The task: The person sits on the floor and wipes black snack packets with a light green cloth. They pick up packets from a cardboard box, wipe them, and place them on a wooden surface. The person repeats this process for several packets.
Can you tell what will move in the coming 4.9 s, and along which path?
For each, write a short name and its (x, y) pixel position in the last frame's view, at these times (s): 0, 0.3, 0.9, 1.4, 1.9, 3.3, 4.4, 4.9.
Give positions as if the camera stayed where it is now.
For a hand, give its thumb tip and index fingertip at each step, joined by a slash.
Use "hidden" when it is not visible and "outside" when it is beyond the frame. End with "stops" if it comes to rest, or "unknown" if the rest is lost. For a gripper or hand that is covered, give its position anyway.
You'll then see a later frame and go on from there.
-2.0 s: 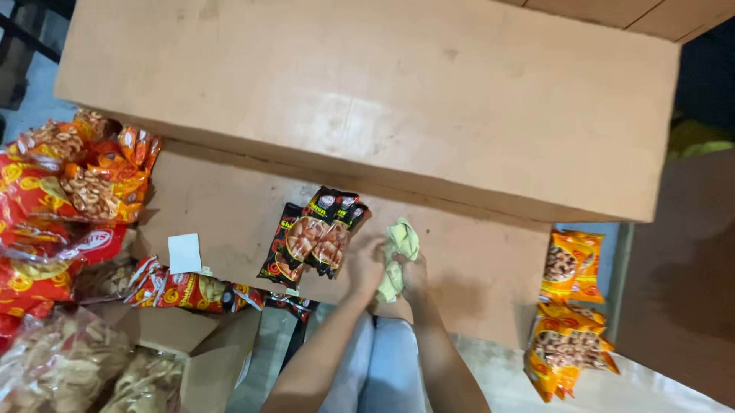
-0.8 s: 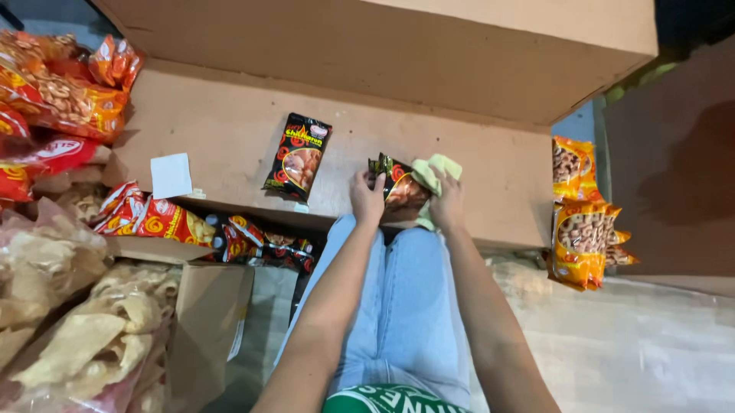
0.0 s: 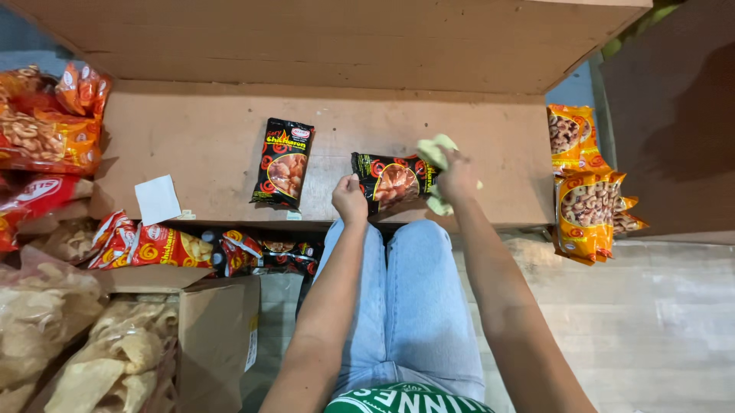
light green cloth: (438, 161) (352, 178) (449, 166) (401, 164) (399, 161) (390, 177) (437, 177) (444, 179)
bundle of black snack packets: (394, 182) (409, 175) (406, 173) (422, 157) (423, 157) (412, 159) (408, 186) (417, 188)
left hand: (354, 169)/(361, 174) (362, 171)/(362, 168) (380, 171)/(382, 166) (378, 189)/(375, 169) (389, 191)/(382, 186) (368, 168)/(370, 172) (380, 174)/(383, 172) (382, 175)/(385, 175)
right hand: (446, 175)/(431, 138) (362, 205)/(334, 175) (446, 165)/(452, 156) (408, 200)/(389, 169) (404, 194)/(385, 165) (407, 198)/(388, 185) (444, 178)/(440, 170) (435, 167)/(428, 165)

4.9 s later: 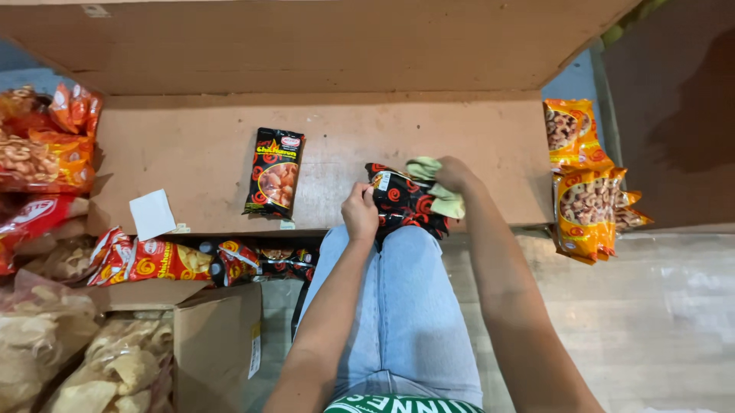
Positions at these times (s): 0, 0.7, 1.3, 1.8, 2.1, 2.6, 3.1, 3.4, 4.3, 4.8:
light green cloth: (436, 186) (452, 208) (433, 203) (452, 194) (452, 223) (416, 195) (416, 194) (461, 172) (369, 163) (391, 161)
bundle of black snack packets: (404, 200) (397, 194) (386, 193) (384, 194) (386, 191) (368, 186) (363, 192) (416, 181) (365, 188) (355, 181)
left hand: (370, 186)/(374, 186) (444, 183)/(440, 169) (429, 181)/(428, 170) (434, 206)/(431, 167) (443, 196)/(444, 186) (411, 166)/(414, 163) (410, 174)/(415, 172) (408, 161)/(411, 158) (368, 200)/(341, 163) (357, 214)/(326, 169)
right hand: (426, 174)/(420, 171) (452, 203)/(454, 198) (435, 208)/(426, 191) (465, 175)/(460, 168) (461, 224)/(458, 213) (420, 208)/(412, 202) (416, 186)/(420, 177) (454, 156)/(461, 155) (381, 186)/(374, 159) (402, 190)/(383, 153)

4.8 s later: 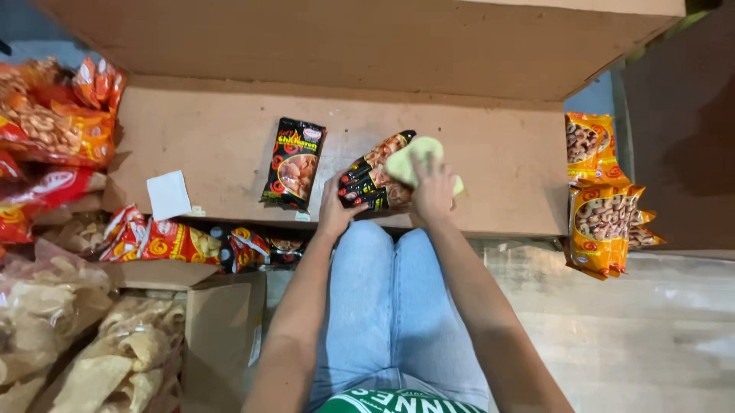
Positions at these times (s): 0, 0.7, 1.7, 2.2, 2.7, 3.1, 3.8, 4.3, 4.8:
light green cloth: (416, 161) (416, 162) (417, 178) (432, 166) (406, 181) (415, 190) (388, 152) (430, 167) (404, 165)
bundle of black snack packets: (379, 178) (384, 177) (374, 187) (381, 191) (363, 180) (367, 184) (376, 184) (396, 173) (402, 198)
left hand: (378, 210)/(351, 163) (380, 219)/(358, 171) (402, 161)/(398, 149) (413, 167)/(410, 155) (405, 162)/(402, 150) (414, 167)/(406, 156) (350, 180)/(351, 181) (406, 184)/(408, 164) (387, 178)/(362, 147)
right hand: (424, 191)/(408, 152) (421, 165)/(412, 138) (418, 172)/(414, 172) (443, 176)/(439, 164) (414, 199)/(407, 186) (421, 193)/(417, 188) (384, 165)/(369, 152) (430, 175)/(430, 161) (416, 204)/(388, 174)

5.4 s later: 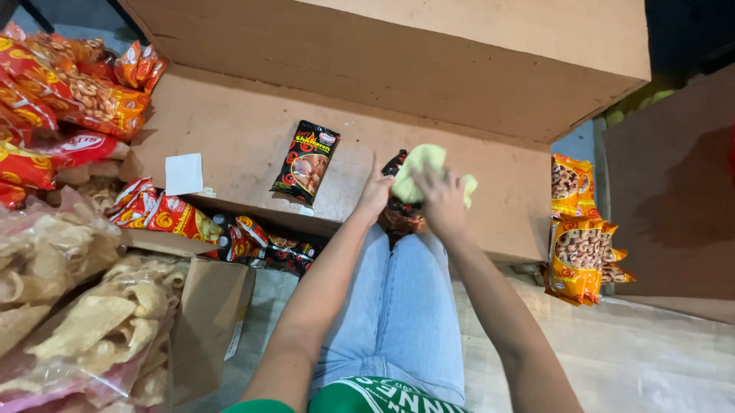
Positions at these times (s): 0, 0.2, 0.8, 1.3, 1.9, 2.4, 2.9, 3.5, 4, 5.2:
light green cloth: (425, 170) (422, 169) (440, 184) (433, 182) (390, 206) (405, 170) (454, 178) (391, 175) (367, 158) (448, 186)
bundle of black snack packets: (402, 195) (399, 196) (411, 187) (404, 190) (399, 180) (385, 175) (396, 177) (354, 173) (331, 182) (403, 191)
left hand: (398, 181)/(376, 145) (401, 176)/(373, 147) (417, 209)/(412, 204) (402, 195)/(403, 200) (378, 170)/(378, 171) (399, 172)/(383, 167) (389, 179)/(393, 170) (361, 180)/(347, 175) (316, 189)/(307, 193) (408, 207)/(418, 173)
right hand: (432, 200)/(411, 176) (425, 198)/(407, 175) (443, 191)/(446, 176) (429, 192)/(422, 183) (396, 228)/(388, 203) (406, 176)/(407, 159) (449, 190)/(457, 172) (393, 177)/(393, 158) (379, 178)/(360, 150) (453, 197)/(447, 168)

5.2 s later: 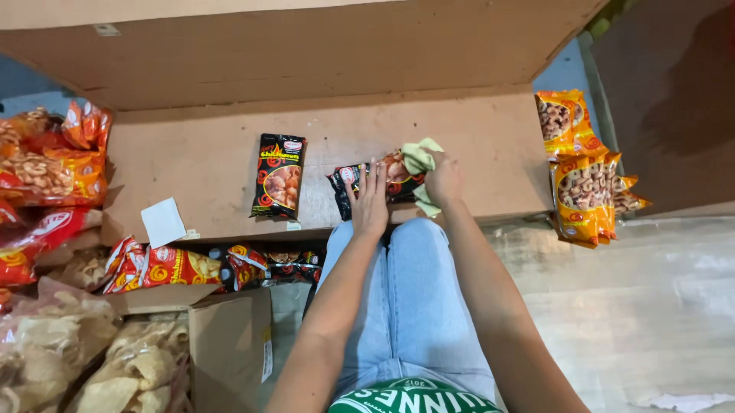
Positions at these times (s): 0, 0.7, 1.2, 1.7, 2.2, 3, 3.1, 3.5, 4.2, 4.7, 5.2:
light green cloth: (423, 164) (433, 196) (417, 179) (409, 178) (402, 172) (371, 186) (362, 178) (390, 183) (453, 177) (396, 167) (418, 179)
bundle of black snack packets: (377, 184) (382, 183) (375, 195) (370, 194) (370, 195) (388, 195) (393, 196) (377, 183) (384, 161) (368, 177) (376, 184)
left hand: (386, 198)/(387, 161) (386, 203)/(383, 164) (393, 210)/(383, 180) (397, 210)/(378, 190) (380, 197)/(377, 189) (347, 188)/(347, 185) (347, 186)/(348, 183) (341, 177)/(342, 179) (373, 170)/(360, 150) (363, 194)/(361, 186) (354, 197)/(354, 192)
right hand: (431, 175)/(417, 146) (437, 213)/(430, 190) (413, 201)/(392, 182) (393, 211)/(389, 181) (387, 182)/(382, 179) (369, 203)/(358, 197) (354, 192)/(337, 187) (385, 228)/(375, 201) (443, 183)/(447, 172) (410, 183)/(395, 167) (422, 198)/(409, 169)

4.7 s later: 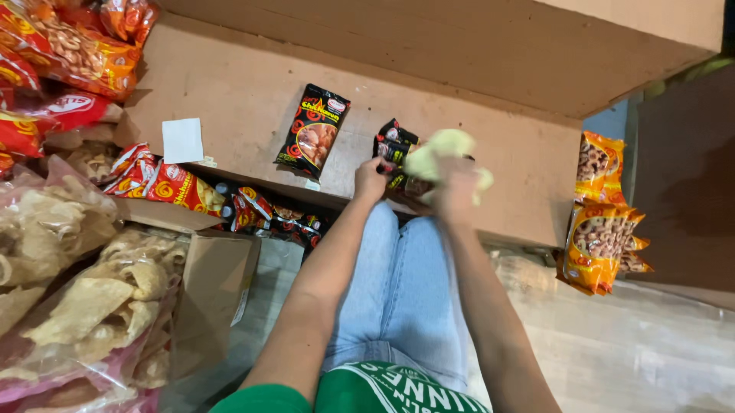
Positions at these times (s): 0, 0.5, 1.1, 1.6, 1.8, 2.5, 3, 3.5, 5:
light green cloth: (446, 159) (458, 179) (456, 175) (490, 158) (407, 160) (414, 203) (459, 148) (421, 173) (453, 181)
bundle of black snack packets: (411, 161) (415, 170) (413, 171) (432, 150) (444, 157) (428, 161) (421, 163) (435, 161) (416, 170)
left hand: (401, 176)/(401, 167) (389, 176)/(390, 171) (385, 161)/(384, 173) (418, 162)/(413, 134) (409, 184)/(407, 166) (404, 177)/(403, 146) (434, 166)/(418, 162) (411, 170)/(408, 165) (419, 152)/(412, 156)
right hand: (453, 179)/(444, 160) (455, 198)/(453, 166) (452, 196)/(454, 168) (490, 179)/(501, 159) (409, 165)/(412, 147) (424, 222)/(417, 190) (472, 157)/(475, 141) (433, 188)/(427, 161) (451, 176)/(449, 177)

